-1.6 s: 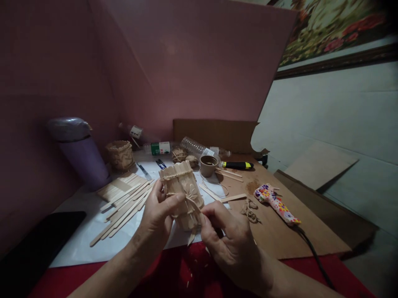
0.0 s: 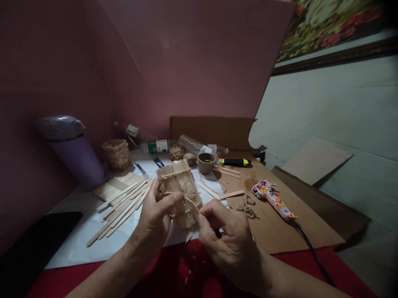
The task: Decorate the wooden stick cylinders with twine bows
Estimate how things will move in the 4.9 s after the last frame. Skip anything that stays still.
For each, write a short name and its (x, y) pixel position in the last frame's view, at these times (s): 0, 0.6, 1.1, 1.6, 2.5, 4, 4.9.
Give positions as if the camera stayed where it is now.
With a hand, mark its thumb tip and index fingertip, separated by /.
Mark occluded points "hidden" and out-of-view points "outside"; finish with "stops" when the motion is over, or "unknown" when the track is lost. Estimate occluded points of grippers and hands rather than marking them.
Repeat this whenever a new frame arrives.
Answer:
left hand: (184, 189)/(176, 170) (185, 188)/(177, 173) (187, 189)/(179, 178) (186, 189)/(176, 175) (184, 192)/(172, 176) (184, 191)/(177, 176) (187, 194)/(178, 177)
right hand: (202, 217)/(201, 231) (204, 217)/(202, 229) (203, 215)/(201, 228) (201, 217)/(202, 231) (195, 218)/(190, 222) (200, 209)/(203, 221) (195, 215)/(197, 226)

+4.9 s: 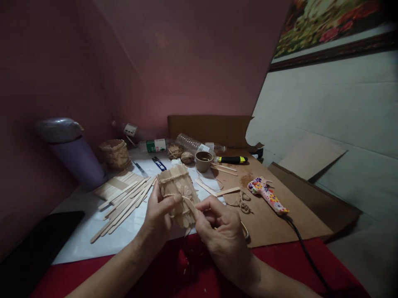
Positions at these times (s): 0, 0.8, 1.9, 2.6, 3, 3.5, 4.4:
right hand: (192, 212)/(194, 222) (196, 214)/(197, 224) (198, 218)/(193, 226) (200, 222)/(192, 225) (199, 220)/(192, 225) (195, 217)/(193, 227) (191, 219)/(188, 216)

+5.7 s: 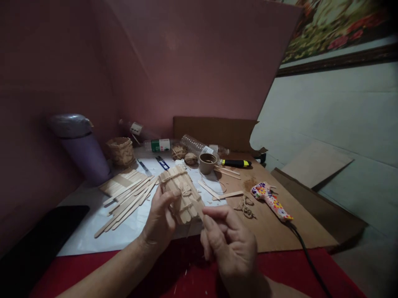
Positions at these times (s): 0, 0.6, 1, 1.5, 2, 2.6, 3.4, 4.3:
wooden stick cylinder with twine bow: (182, 194) (187, 197) (176, 183) (184, 188) (190, 198) (193, 201) stops
short wooden stick piece: (199, 210) (214, 181) hidden hidden hidden hidden hidden hidden
left hand: (183, 189)/(179, 177) (189, 191)/(186, 175) (177, 181)/(174, 166) (185, 189)/(180, 167) (193, 200)/(185, 171) (196, 201)/(189, 172) (196, 202)/(188, 174) (195, 203)/(181, 170)
right hand: (207, 218)/(201, 216) (219, 185)/(220, 194) (210, 182)/(208, 186) (211, 177)/(205, 176) (202, 198)/(209, 187) (205, 198)/(207, 186) (201, 201)/(204, 185) (200, 201)/(204, 186)

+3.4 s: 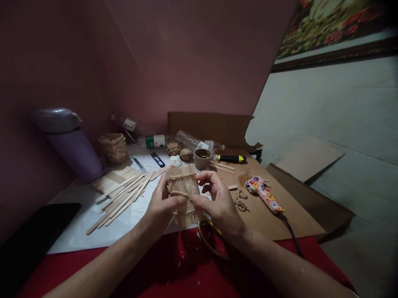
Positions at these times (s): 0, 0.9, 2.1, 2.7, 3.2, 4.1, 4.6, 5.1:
wooden stick cylinder with twine bow: (185, 196) (184, 196) (182, 194) (179, 186) (179, 182) (188, 180) stops
left hand: (187, 196)/(181, 169) (187, 197)/(174, 166) (188, 192)/(176, 166) (177, 188)/(176, 166) (183, 184)/(169, 162) (182, 182)/(170, 162) (184, 183)/(170, 163) (179, 179)/(169, 163)
right hand: (193, 196)/(197, 180) (192, 196)/(196, 181) (195, 200)/(182, 187) (209, 181)/(203, 191) (180, 196)/(186, 178) (187, 198)/(198, 175) stops

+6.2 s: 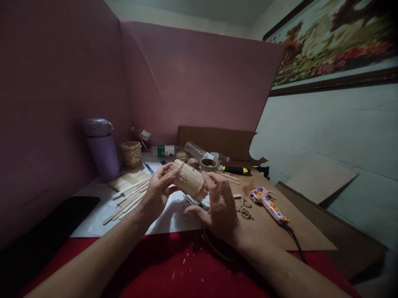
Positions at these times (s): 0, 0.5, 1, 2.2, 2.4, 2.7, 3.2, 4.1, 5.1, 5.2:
wooden stick cylinder with twine bow: (189, 180) (184, 182) (181, 180) (188, 193) (189, 192) (185, 186) (186, 189) (184, 193) (187, 192) (190, 192)
left hand: (179, 170)/(178, 165) (166, 173)/(175, 158) (165, 170)/(171, 156) (185, 175)/(178, 170) (185, 175)/(179, 171) (177, 172)/(176, 172) (181, 172)/(177, 174) (180, 173)/(178, 178) (181, 171)/(182, 178) (184, 171)/(185, 179)
right hand: (195, 198)/(202, 172) (244, 165)/(233, 169) (215, 176)/(209, 175) (198, 198)/(196, 197) (202, 195)/(198, 198) (227, 174)/(227, 179) (203, 194)/(196, 190) (243, 163)/(250, 169) (193, 200)/(198, 177) (188, 210)/(195, 179)

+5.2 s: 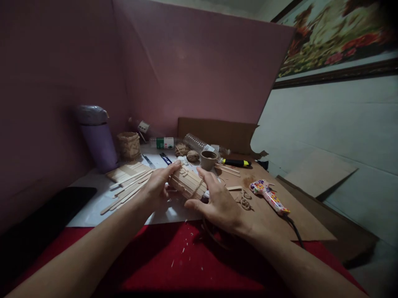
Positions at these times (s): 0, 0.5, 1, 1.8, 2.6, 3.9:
left hand: (183, 161)/(184, 170) (192, 173)/(180, 156) (191, 180)/(183, 155) (196, 182)/(186, 160) (198, 183)/(187, 159) (185, 164)/(183, 165)
right hand: (187, 200)/(194, 169) (194, 193)/(197, 169) (200, 187)/(201, 166) (203, 177)/(202, 172) (208, 176)/(209, 180) (199, 188)/(199, 169)

